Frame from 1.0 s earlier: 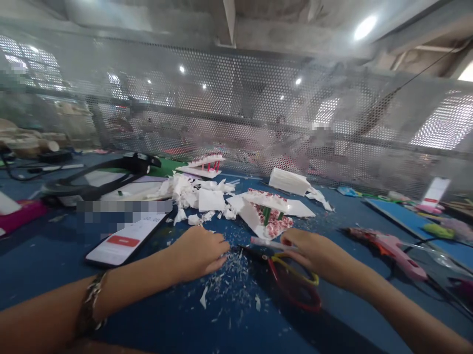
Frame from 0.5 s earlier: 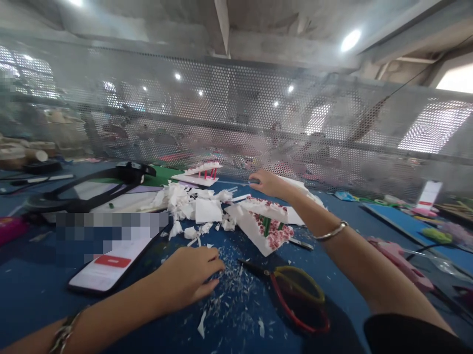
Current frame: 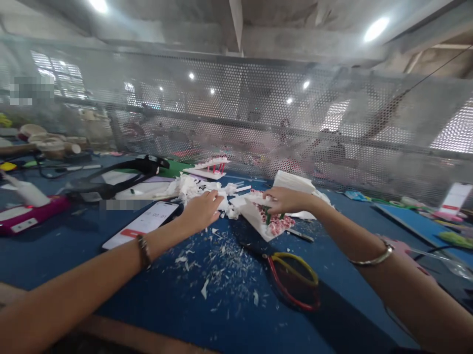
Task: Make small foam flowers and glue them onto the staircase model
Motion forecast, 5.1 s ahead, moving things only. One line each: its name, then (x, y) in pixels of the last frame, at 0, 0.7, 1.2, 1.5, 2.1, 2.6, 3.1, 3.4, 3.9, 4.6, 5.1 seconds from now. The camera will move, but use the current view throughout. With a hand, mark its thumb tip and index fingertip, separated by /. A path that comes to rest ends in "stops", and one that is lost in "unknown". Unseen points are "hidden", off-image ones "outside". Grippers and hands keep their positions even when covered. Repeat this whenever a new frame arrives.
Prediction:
white tissue sheet: (221, 202) (215, 200) (256, 236) (268, 232) (260, 240) (260, 262) (257, 271) (254, 269) (258, 250) (253, 247) (247, 245)
foam staircase model with green posts and flowers: (266, 214) (268, 205) stops
left hand: (218, 212)/(221, 202) (217, 190)/(216, 188) (252, 244)/(256, 237) (254, 252)/(259, 255) (231, 236)/(228, 245) (244, 240)/(226, 259) (244, 248)/(225, 258) (242, 249)/(228, 261) (240, 236)/(243, 239) (239, 273)/(234, 272) (233, 271)/(231, 279)
right hand: (267, 215)/(263, 204) (270, 199)/(266, 189) (266, 241)/(264, 242) (281, 239)/(274, 242) (300, 219)/(301, 229) (282, 273)/(277, 272) (276, 256)/(267, 234) (283, 277)/(268, 231) (283, 245)/(278, 251) (254, 295)/(246, 269) (246, 271)/(247, 280)

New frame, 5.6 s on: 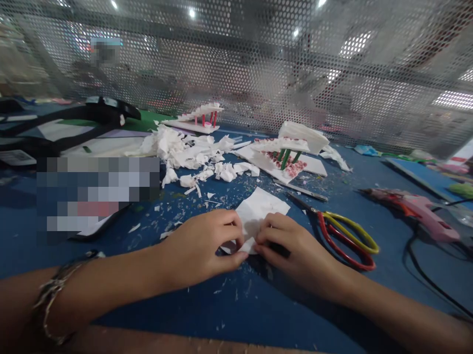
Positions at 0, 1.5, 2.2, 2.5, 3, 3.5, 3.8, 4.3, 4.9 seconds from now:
white tissue sheet: (256, 213) (260, 212) (271, 151) (246, 218) (243, 213) (241, 212) (242, 209) (243, 212) (243, 214)
left hand: (244, 251)/(236, 255) (240, 242)/(241, 245) (262, 173)/(250, 172) (244, 251)/(241, 254) (246, 246)/(229, 257) (242, 242)/(232, 250) (243, 253)/(247, 249) (244, 251)/(236, 255) (234, 226)/(227, 228)
right hand: (256, 246)/(260, 256) (257, 241)/(255, 249) (281, 177)/(271, 179) (270, 251)/(264, 255) (263, 245)/(265, 252) (260, 240)/(267, 248) (264, 247)/(261, 253) (264, 246)/(261, 251) (258, 241)/(262, 247)

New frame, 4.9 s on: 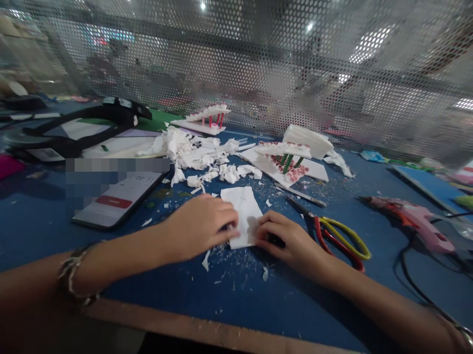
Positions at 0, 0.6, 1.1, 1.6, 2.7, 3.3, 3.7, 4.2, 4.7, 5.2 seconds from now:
white tissue sheet: (243, 215) (242, 217) (243, 210) (242, 210) (245, 209) (252, 220) (254, 227) (256, 233) (251, 243) (253, 235)
left hand: (235, 226)/(228, 227) (201, 190)/(201, 188) (248, 247)/(239, 249) (242, 242)/(244, 245) (254, 250)/(247, 243) (256, 234)/(251, 238) (262, 235)/(255, 240) (263, 241)/(256, 241) (263, 238)/(261, 242) (262, 236)/(259, 241)
right hand: (256, 241)/(259, 247) (256, 242)/(259, 246) (257, 242)/(261, 247) (256, 239)/(260, 243) (261, 243)/(256, 246) (270, 232)/(265, 221) (271, 236)/(264, 241) (267, 241)/(263, 241) (265, 246)/(262, 247) (269, 247)/(260, 242)

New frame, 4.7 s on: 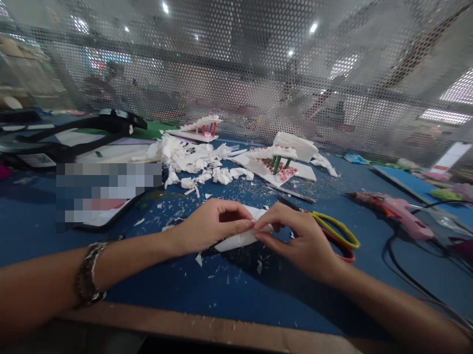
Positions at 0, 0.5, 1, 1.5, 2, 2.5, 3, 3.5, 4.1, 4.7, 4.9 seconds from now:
white tissue sheet: (244, 232) (246, 224) (245, 228) (243, 233) (242, 237) (242, 240) (245, 240) (247, 249) (246, 251) (247, 250) (247, 247)
left hand: (255, 225)/(253, 231) (254, 224)/(252, 230) (254, 227)/(252, 235) (255, 226)/(254, 234) (254, 226)/(252, 230) (257, 224)/(252, 228) (257, 225)/(257, 232) (262, 231)/(258, 233) (260, 237)/(246, 241) (258, 231)/(254, 234) (256, 231)/(252, 231)
right hand: (257, 233)/(254, 234) (260, 234)/(252, 229) (259, 227)/(261, 232) (260, 226)/(261, 230) (260, 225)/(260, 226) (260, 225)/(261, 230) (261, 224)/(261, 227) (262, 228)/(261, 231) (259, 233)/(260, 232) (265, 232)/(264, 235) (266, 230)/(264, 232)

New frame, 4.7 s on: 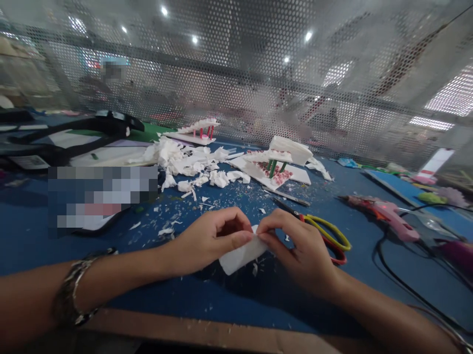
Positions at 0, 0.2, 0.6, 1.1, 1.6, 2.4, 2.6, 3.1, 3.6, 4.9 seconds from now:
white tissue sheet: (242, 253) (242, 250) (236, 238) (234, 228) (244, 211) (245, 202) (257, 195) (263, 197) (261, 191) (255, 191)
left hand: (253, 234)/(249, 237) (252, 234)/(247, 234) (244, 215)/(234, 221) (233, 204)/(218, 218) (242, 184)/(226, 196) (248, 174)/(245, 173) (257, 167)/(254, 170) (257, 158)/(257, 167) (254, 165)/(258, 171) (141, 152)/(144, 168)
right hand: (261, 235)/(259, 238) (262, 233)/(259, 235) (254, 217)/(249, 221) (251, 201)/(247, 206) (258, 184)/(254, 189) (254, 172)/(252, 174) (264, 161)/(260, 163) (264, 163)/(253, 161) (264, 165)/(256, 166) (265, 162)/(262, 167)

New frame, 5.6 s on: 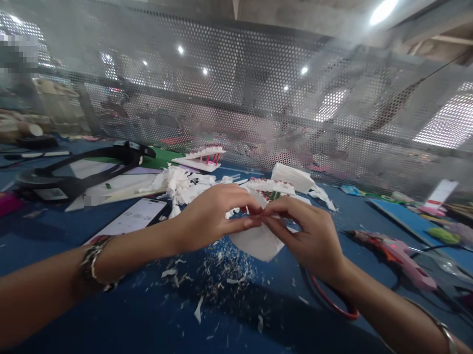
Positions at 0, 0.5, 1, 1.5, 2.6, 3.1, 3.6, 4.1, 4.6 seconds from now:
white tissue sheet: (258, 237) (259, 231) (259, 248) (259, 256) (268, 260) (264, 254) (270, 256) (269, 253) (273, 258)
left hand: (261, 222)/(258, 221) (258, 211)/(262, 215) (260, 211)/(261, 215) (261, 212)/(262, 217) (261, 213)/(260, 220) (260, 211)/(261, 217) (262, 214)/(264, 220) stops
right hand: (266, 217)/(264, 220) (267, 212)/(266, 211) (266, 212)/(268, 211) (265, 216)/(270, 218) (275, 221)/(262, 224) (269, 220)/(260, 218) (268, 218)/(262, 217) (272, 222)/(260, 221) (269, 216)/(267, 220)

